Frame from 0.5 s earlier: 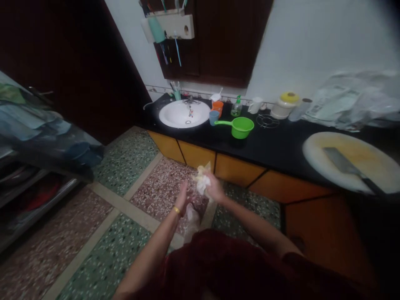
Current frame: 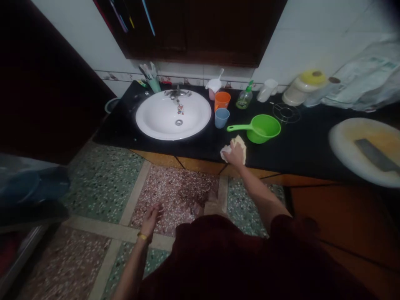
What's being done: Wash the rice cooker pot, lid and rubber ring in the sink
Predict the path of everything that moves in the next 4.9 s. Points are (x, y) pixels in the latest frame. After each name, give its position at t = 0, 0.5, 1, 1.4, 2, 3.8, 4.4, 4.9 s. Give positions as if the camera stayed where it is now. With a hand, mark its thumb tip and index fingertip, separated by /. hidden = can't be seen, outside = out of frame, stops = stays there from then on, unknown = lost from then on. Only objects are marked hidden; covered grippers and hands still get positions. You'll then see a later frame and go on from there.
yellow and white cloth: (235, 151) (183, 149) (225, 150) (234, 133) (231, 102) (277, 151) (262, 117) (288, 154)
orange polka-dot cup: (222, 101) (222, 101) (222, 101) (222, 101) (188, 92) (226, 85) (239, 82) (239, 82)
blue plastic cup: (221, 118) (221, 118) (221, 118) (221, 118) (196, 109) (234, 94) stops
green plastic water scoop: (263, 128) (263, 128) (263, 128) (263, 128) (263, 128) (263, 128) (245, 119) (227, 121)
left hand: (160, 206)/(161, 206) (166, 149)/(167, 152) (201, 119)/(208, 113) (215, 114)/(219, 113) (188, 108)/(190, 110) (232, 96)/(230, 96) (240, 115)/(247, 109) (232, 113)/(230, 117)
right hand: (223, 151)/(231, 141) (179, 152)/(178, 143) (222, 149)/(228, 142) (227, 129)/(231, 126) (223, 99)/(227, 95) (267, 144)/(272, 142) (252, 114)/(255, 111) (280, 148)/(283, 146)

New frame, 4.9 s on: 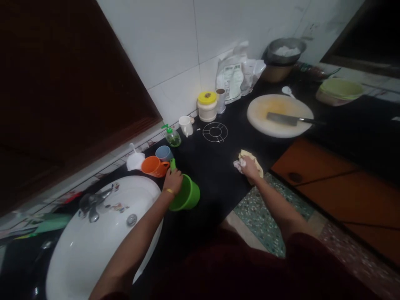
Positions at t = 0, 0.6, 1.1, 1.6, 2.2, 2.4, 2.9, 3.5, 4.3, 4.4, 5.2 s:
yellow and white cloth: (249, 163) (239, 116) (214, 126) (233, 156) (218, 146) (217, 134) (221, 164) (261, 139) (313, 152) (316, 156) (291, 150)
green plastic water scoop: (184, 193) (192, 177) stops
round wire steamer rack: (215, 133) (215, 133) (206, 144) (206, 149) (206, 150) (205, 148) (201, 145) (208, 137) (213, 138) (212, 139) (210, 143)
left hand: (180, 177)/(182, 180) (207, 149)/(204, 146) (220, 150)/(216, 150) (218, 155)/(215, 157) (218, 157)/(215, 157) (217, 156)/(214, 156) (213, 150)/(209, 151) (218, 141)/(213, 145) (222, 143)/(216, 146) (222, 144)/(217, 148) (220, 146)/(215, 150)
right hand: (240, 164)/(239, 158) (233, 116)/(232, 115) (210, 126)/(205, 124) (234, 162)/(231, 166) (214, 150)/(207, 149) (209, 138)/(203, 138) (220, 172)/(209, 169) (259, 143)/(254, 137) (311, 149)/(309, 150) (317, 152)/(314, 151) (285, 149)/(280, 145)

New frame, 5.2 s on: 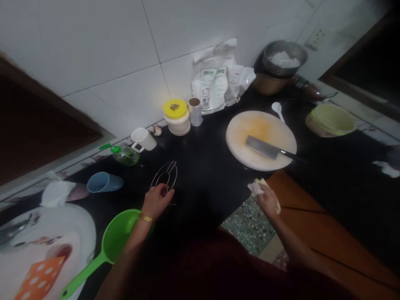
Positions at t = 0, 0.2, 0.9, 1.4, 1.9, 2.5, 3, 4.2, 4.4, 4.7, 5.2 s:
yellow and white cloth: (263, 193) (236, 164) (220, 122) (188, 169) (181, 181) (174, 159) hidden outside outside (142, 230) (146, 225)
orange polka-dot cup: (40, 278) (40, 278) (40, 278) (40, 278) (40, 278) (40, 278) (40, 278) (40, 278) (40, 282) (57, 262) outside
round wire steamer rack: (164, 179) (163, 174) (159, 173) (155, 183) (152, 188) (152, 182) (174, 151) stops
left hand: (172, 189)/(169, 190) (171, 186)/(168, 187) (167, 181)/(165, 182) (160, 200)/(160, 196) (159, 205)/(157, 200) (163, 190)/(160, 190) (187, 158)/(178, 154) outside outside (39, 285)/(42, 265) outside
right hand: (257, 190)/(254, 181) (238, 163)/(233, 155) (211, 122)/(213, 117) (181, 174)/(170, 169) (178, 184)/(170, 184) (171, 170)/(162, 166) (260, 211)/(250, 205) outside outside (137, 236)/(136, 225) (140, 236)/(141, 226)

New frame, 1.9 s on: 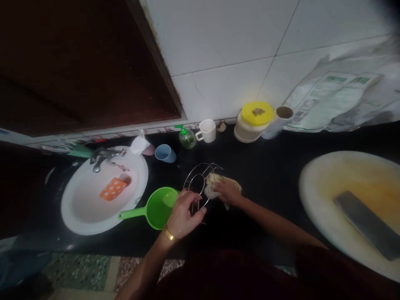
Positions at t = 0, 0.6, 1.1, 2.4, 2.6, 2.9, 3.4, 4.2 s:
yellow and white cloth: (222, 187) (226, 161) hidden (136, 239) (122, 240) (174, 205) (178, 203) (176, 203)
orange polka-dot cup: (113, 189) (113, 189) (113, 189) (113, 189) (114, 189) (123, 183) (107, 200) (170, 150)
round wire steamer rack: (199, 184) (201, 176) (229, 153) (233, 153) stops
left hand: (201, 207)/(201, 200) (208, 193)/(206, 189) (241, 169)/(232, 160) (99, 218)/(106, 209) (95, 206)/(101, 196) (113, 192)/(118, 181) (92, 210)/(94, 206) (155, 161)/(158, 151)
right hand: (218, 188)/(211, 183) (219, 171)/(212, 162) (308, 295)/(295, 274) (138, 253)/(135, 244) (122, 243)/(116, 236) (169, 206)/(171, 197) (170, 207)/(173, 200) (169, 207)/(170, 198)

